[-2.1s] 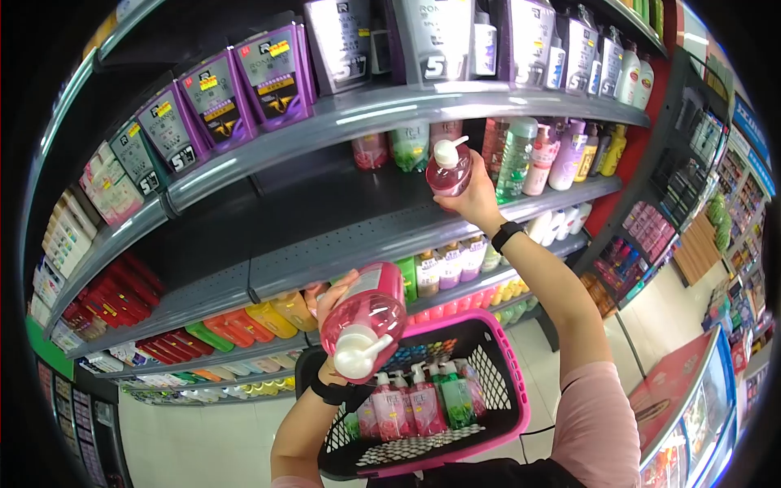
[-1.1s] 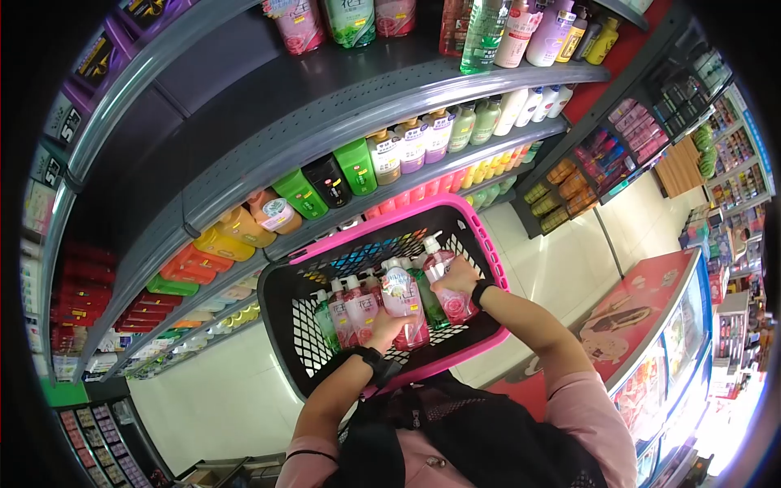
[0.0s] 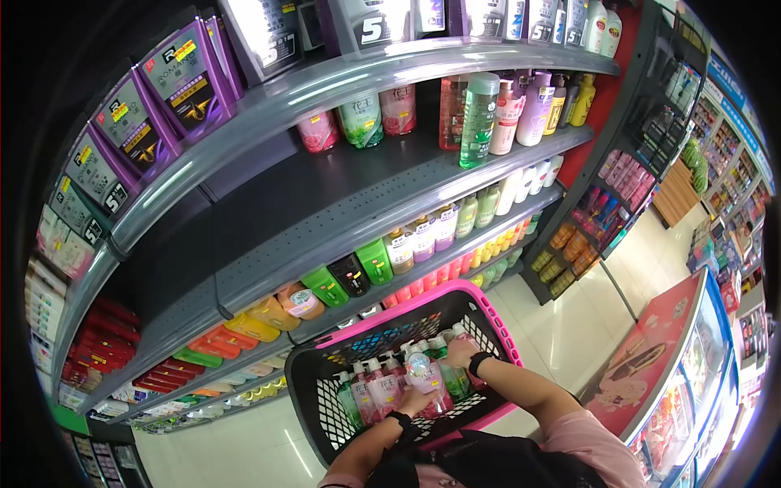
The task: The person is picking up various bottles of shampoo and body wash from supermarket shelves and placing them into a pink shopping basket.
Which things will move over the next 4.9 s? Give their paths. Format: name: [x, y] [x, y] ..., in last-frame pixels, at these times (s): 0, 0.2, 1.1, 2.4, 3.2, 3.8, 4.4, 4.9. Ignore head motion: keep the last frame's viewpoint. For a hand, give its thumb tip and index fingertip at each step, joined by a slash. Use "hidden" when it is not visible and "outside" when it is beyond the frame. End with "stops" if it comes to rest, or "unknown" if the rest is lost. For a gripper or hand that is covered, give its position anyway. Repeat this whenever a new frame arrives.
pink pump bottle with round tag: [426, 382] [425, 382] [409, 391] stops
green pump bottle: [360, 120] [360, 120] [358, 111] [340, 208] [346, 406] [349, 398] [341, 396] [342, 401]
pink pump bottle: [398, 109] [398, 109] [396, 104] [389, 152] [389, 385] [372, 395] [361, 395] [363, 402]
left hand: [439, 391]/[425, 389] [438, 396]/[421, 396] [371, 124]/[353, 115] [347, 240]/[319, 189] [351, 405]/[348, 395] [361, 402]/[342, 397] [353, 400]/[344, 401] [392, 394]/[384, 366]
right hand: [439, 364]/[456, 354] [405, 347]/[421, 334] [381, 106]/[424, 88] [394, 177]/[400, 128] [374, 391]/[372, 377] [353, 394]/[373, 385] [356, 396]/[369, 392] [363, 280]/[372, 270]

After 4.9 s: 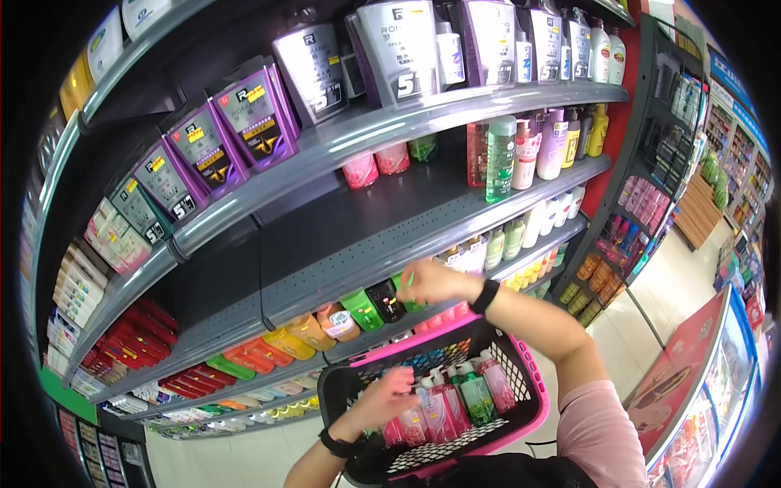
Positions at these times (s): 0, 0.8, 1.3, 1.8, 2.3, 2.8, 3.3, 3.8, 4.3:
pink pump bottle: [392, 159] [392, 159] [395, 163] [390, 184] [385, 182] [386, 183] [398, 185] [381, 343] [401, 410]
green pump bottle: [423, 148] [423, 148] [423, 148] [423, 148] [423, 148] [422, 150] [432, 161] [456, 251] [464, 388]
left hand: [419, 401]/[413, 378] [389, 286]/[383, 250] [385, 222]/[358, 191] [398, 184]/[382, 166] [389, 177]/[378, 165] [392, 178]/[376, 163] [406, 208]/[383, 176] [388, 356]/[351, 309] [405, 409]/[400, 397]
right hand: [399, 298]/[408, 291] [390, 126]/[394, 110] [386, 142]/[387, 125] [376, 157]/[374, 140] [420, 111]/[426, 103] [409, 124]/[415, 111] [418, 165]/[424, 151] [465, 265]/[470, 234] [443, 371]/[450, 363]

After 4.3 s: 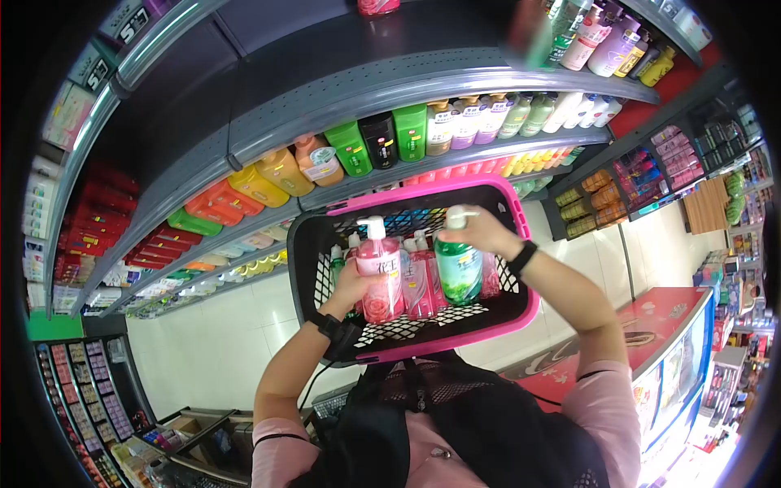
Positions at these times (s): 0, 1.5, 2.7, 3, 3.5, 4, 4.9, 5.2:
green pump bottle: [459, 264] [448, 286] stops
left hand: [386, 276]/[382, 259] [394, 282]/[374, 259] [344, 331]/[338, 307] [320, 340]/[312, 315] [255, 365]/[248, 341] [269, 375]/[261, 353] [187, 327]/[183, 308] [117, 285]/[106, 272]
right hand: [440, 237]/[449, 230] [438, 272]/[443, 261] [438, 274]/[450, 257] [437, 276]/[451, 257] [420, 276]/[435, 268] [322, 358]/[312, 343] [207, 334]/[208, 319] [132, 293]/[132, 277]

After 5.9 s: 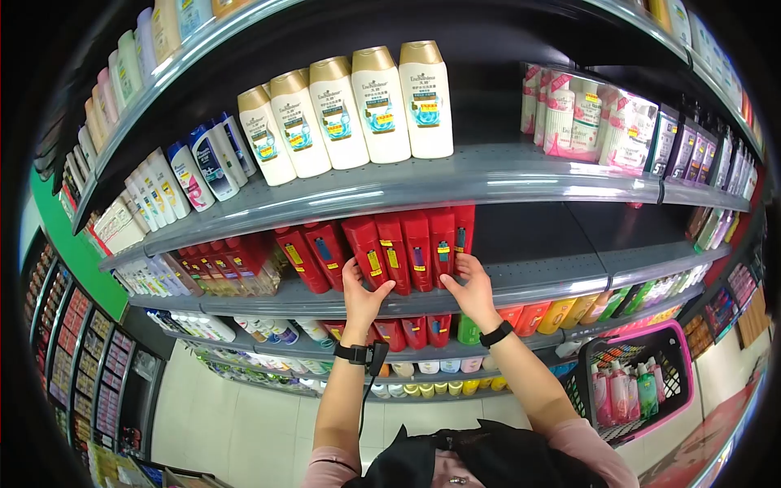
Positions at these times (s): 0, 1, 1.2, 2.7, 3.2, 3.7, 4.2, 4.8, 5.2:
pair of red shampoo bottles with yellow labels: [378, 251] [378, 259] [378, 259] [363, 302] [416, 347] [607, 352] [621, 388] [588, 393] [583, 395]
pair of red shampoo bottles with blue labels: [430, 249] [432, 249] [432, 248] [415, 262] [511, 325] [660, 349] [644, 379] [622, 379] [626, 378]
left hand: [392, 284]/[356, 260] [402, 283]/[385, 263] [400, 283]/[385, 264] [391, 308]/[380, 283] [472, 342]/[471, 310] [618, 383]/[621, 358] [633, 396]/[627, 391] [603, 397]/[593, 395] [594, 399]/[590, 401]
right hand: [446, 278]/[462, 256] [420, 277]/[444, 251] [420, 278]/[440, 252] [425, 280]/[436, 255] [518, 335]/[536, 308] [641, 373]/[650, 359] [634, 398]/[632, 386] [614, 399]/[621, 389] [618, 395]/[626, 389]

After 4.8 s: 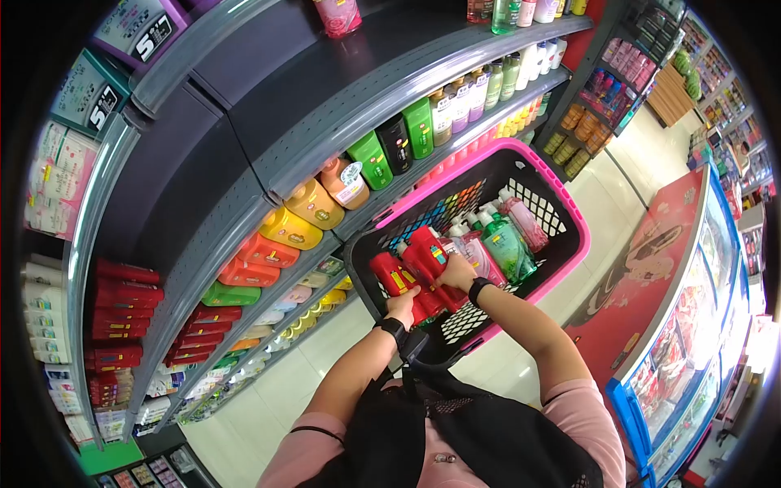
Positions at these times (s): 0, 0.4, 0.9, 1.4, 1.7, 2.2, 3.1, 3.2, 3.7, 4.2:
pair of red shampoo bottles with yellow labels: [403, 285] [405, 285] [404, 289] [382, 301] stops
pair of red shampoo bottles with blue labels: [432, 260] [428, 263] [422, 271] [406, 293] stops
red shampoo bottle with teal label: [127, 274] [127, 274] [127, 274] [127, 274] [127, 274] [127, 274] [134, 291] [132, 294] [124, 313] [124, 315]
left hand: [419, 287]/[409, 286] [416, 289]/[415, 289] [419, 300]/[417, 295] [391, 330]/[395, 331] [244, 353]/[245, 339] [137, 344]/[120, 348] [128, 325]/[118, 322] [128, 325]/[117, 321] [130, 340]/[119, 335] [138, 337]/[124, 329]
right hand: [436, 285]/[450, 262] [433, 284]/[449, 266] [431, 287]/[441, 275] [425, 284]/[438, 268] [272, 318]/[276, 298] [138, 305]/[134, 275] [130, 302]/[131, 278] [128, 304]/[128, 281] [129, 328]/[124, 305] [133, 332]/[124, 307]

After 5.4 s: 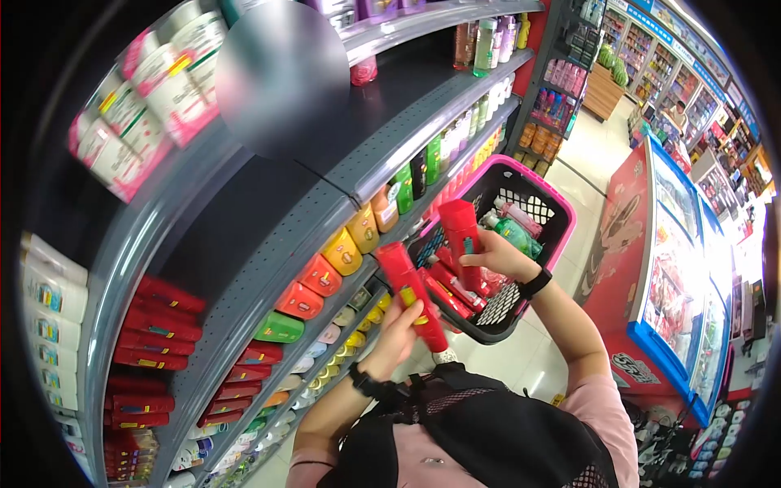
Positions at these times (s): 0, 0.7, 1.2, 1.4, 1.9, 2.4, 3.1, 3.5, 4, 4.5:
red shampoo bottle with yellow label: [412, 296] [447, 285] stops
red shampoo bottle with teal label: [464, 245] [472, 263] [473, 264] [473, 265] [469, 275] stops
red shampoo bottle with yellow label: [153, 357] hidden hidden hidden hidden hidden [150, 359] [150, 359] [152, 386] [364, 292]
red shampoo bottle with teal label: [162, 325] hidden hidden hidden hidden hidden [167, 329] [170, 325] [177, 317] [436, 230]
left hand: [418, 303]/[420, 289] [467, 279]/[462, 290] [460, 283]/[454, 289] [459, 286]/[451, 289] [460, 282]/[456, 286] [269, 349]/[264, 344] [162, 355]/[143, 361] [163, 357]/[145, 364] [171, 376]/[153, 387] [392, 316]/[366, 292]
right hand: [465, 262]/[461, 243] [478, 275]/[481, 267] [475, 268]/[475, 259] [475, 266]/[475, 260] [464, 254]/[469, 241] [263, 312]/[252, 277] [165, 343]/[165, 318] [167, 338]/[166, 313] [188, 346]/[178, 317] [441, 258]/[435, 220]

